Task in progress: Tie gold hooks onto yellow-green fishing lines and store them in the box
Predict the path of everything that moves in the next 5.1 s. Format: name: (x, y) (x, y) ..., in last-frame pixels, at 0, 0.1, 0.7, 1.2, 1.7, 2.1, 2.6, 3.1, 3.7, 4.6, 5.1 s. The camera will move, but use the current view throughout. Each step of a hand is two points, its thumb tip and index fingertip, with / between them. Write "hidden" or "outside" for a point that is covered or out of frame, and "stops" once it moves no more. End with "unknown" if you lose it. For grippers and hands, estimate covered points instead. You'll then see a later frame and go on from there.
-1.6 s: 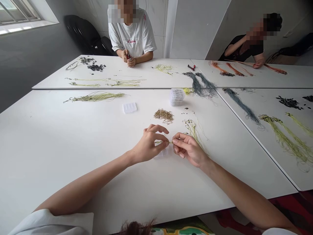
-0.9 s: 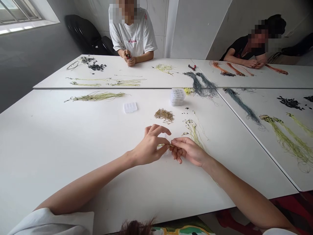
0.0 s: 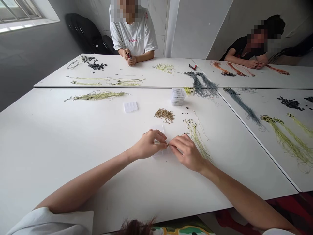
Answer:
coiled line with gold hook: (168, 144) (168, 145) (164, 148) (163, 151) (162, 152) (161, 153) (159, 152) stops
left hand: (168, 145)/(168, 150) (168, 146)/(169, 149) (164, 148)/(162, 155) (163, 151)/(160, 159) (160, 152)/(159, 160) (159, 153)/(158, 160) (158, 153)/(156, 159) (158, 153)/(155, 158) (158, 152)/(155, 154) (158, 152)/(157, 155) (157, 152)/(155, 154)
right hand: (172, 146)/(169, 149) (173, 146)/(170, 149) (168, 149)/(165, 151) (166, 154)/(162, 155) (165, 153)/(162, 157) (164, 154)/(163, 156) stops

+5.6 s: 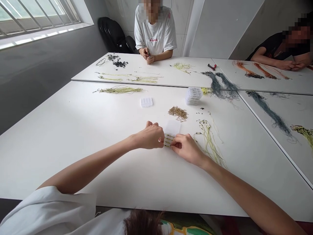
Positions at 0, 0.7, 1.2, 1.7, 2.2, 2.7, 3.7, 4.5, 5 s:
clear plastic box with rigs: (169, 140) (169, 140) (169, 140) (169, 140) (169, 140) (170, 142) (173, 139) (175, 140) (175, 138)
left hand: (162, 144)/(161, 148) (162, 144)/(161, 145) (167, 154)/(169, 150) (166, 154)/(169, 150) (166, 153)/(169, 150) (163, 148)/(165, 137) (167, 143)/(171, 130) (168, 143)/(177, 128) (168, 145)/(173, 126)
right hand: (173, 146)/(172, 150) (173, 146)/(172, 150) (172, 146)/(171, 150) (173, 149)/(170, 148) (176, 154)/(169, 149) (180, 148)/(177, 139) (180, 145)/(175, 137) (178, 145)/(174, 135) (181, 146)/(177, 134)

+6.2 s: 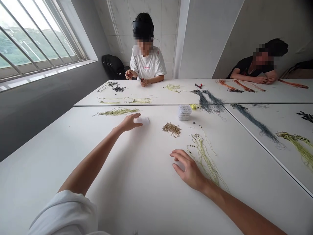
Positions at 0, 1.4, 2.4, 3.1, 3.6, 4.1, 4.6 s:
empty clear plastic box: (143, 121) (176, 145) (178, 149) (177, 151) (176, 151) (173, 151) (166, 144)
left hand: (144, 125)/(141, 115) (176, 158)/(179, 152) (177, 162)/(179, 160) (176, 161)/(181, 153) (164, 138)/(164, 136) (168, 145)/(171, 139) (178, 165)/(187, 162)
right hand: (176, 165)/(169, 157) (183, 150)/(178, 146) (175, 157)/(183, 141) (177, 157)/(184, 140) (180, 162)/(176, 149) (179, 158)/(177, 150) (199, 140)/(196, 138)

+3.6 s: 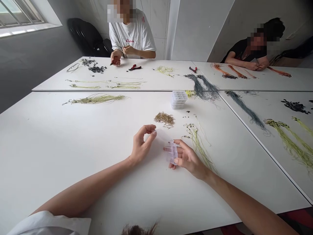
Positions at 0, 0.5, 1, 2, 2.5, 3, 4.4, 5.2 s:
yellow-green fishing line: hidden hidden hidden (183, 139) (184, 138) (186, 136) (207, 128) (186, 137)
left hand: (155, 132)/(156, 129) (161, 140)/(164, 133) (172, 162)/(182, 158) unknown
right hand: (174, 160)/(170, 144) (173, 153)/(170, 144) (194, 132)/(191, 130) (186, 142)/(187, 143) (187, 143)/(187, 146) (191, 138)/(191, 140) (215, 126)/(216, 127) (192, 136)/(189, 139)

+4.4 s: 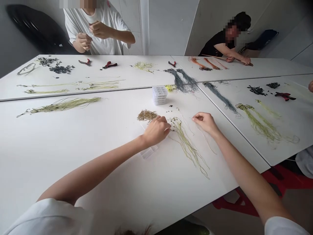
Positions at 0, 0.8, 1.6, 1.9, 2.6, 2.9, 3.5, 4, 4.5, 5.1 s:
yellow-green fishing line: (188, 121) (172, 133) (173, 127) (176, 121) (200, 146) (178, 146) (170, 137) (173, 147) stops
yellow-green fishing line: hidden hidden hidden hidden hidden hidden hidden (180, 135) (178, 143) (179, 146)
left hand: (171, 131)/(172, 132) (167, 131)/(167, 134) (170, 128)/(170, 132) (170, 125)/(171, 129) (187, 123)/(188, 117) (167, 131)/(172, 127) (173, 151)/(177, 152) (182, 162)/(187, 154) (174, 139)/(176, 138) (169, 119)/(169, 121)
right hand: (195, 118)/(196, 119) (175, 132)/(173, 135) (177, 128)/(177, 130) (184, 120)/(183, 122) (222, 127)/(222, 128) (180, 132)/(180, 134) (169, 123)/(169, 124) (177, 128)/(176, 127) (178, 129)/(178, 131) (178, 129)/(178, 131)

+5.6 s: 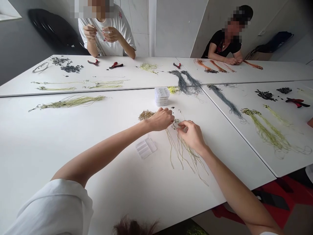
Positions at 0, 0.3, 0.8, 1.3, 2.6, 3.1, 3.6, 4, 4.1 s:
yellow-green fishing line: hidden hidden hidden hidden (187, 141) (186, 141) (186, 142) (185, 146) (186, 150)
left hand: (173, 121)/(171, 124) (179, 122)/(179, 124) (173, 125)/(172, 125) (171, 120)/(170, 120) (172, 130)/(173, 130) (174, 135)/(180, 131) stops
right hand: (179, 129)/(178, 128) (180, 125)/(180, 127) (179, 129)/(179, 130) (180, 131)/(179, 132) (185, 126)/(185, 127) (182, 127)/(182, 129) (182, 130)/(182, 133) (182, 136)/(184, 139) (183, 140)/(185, 142)

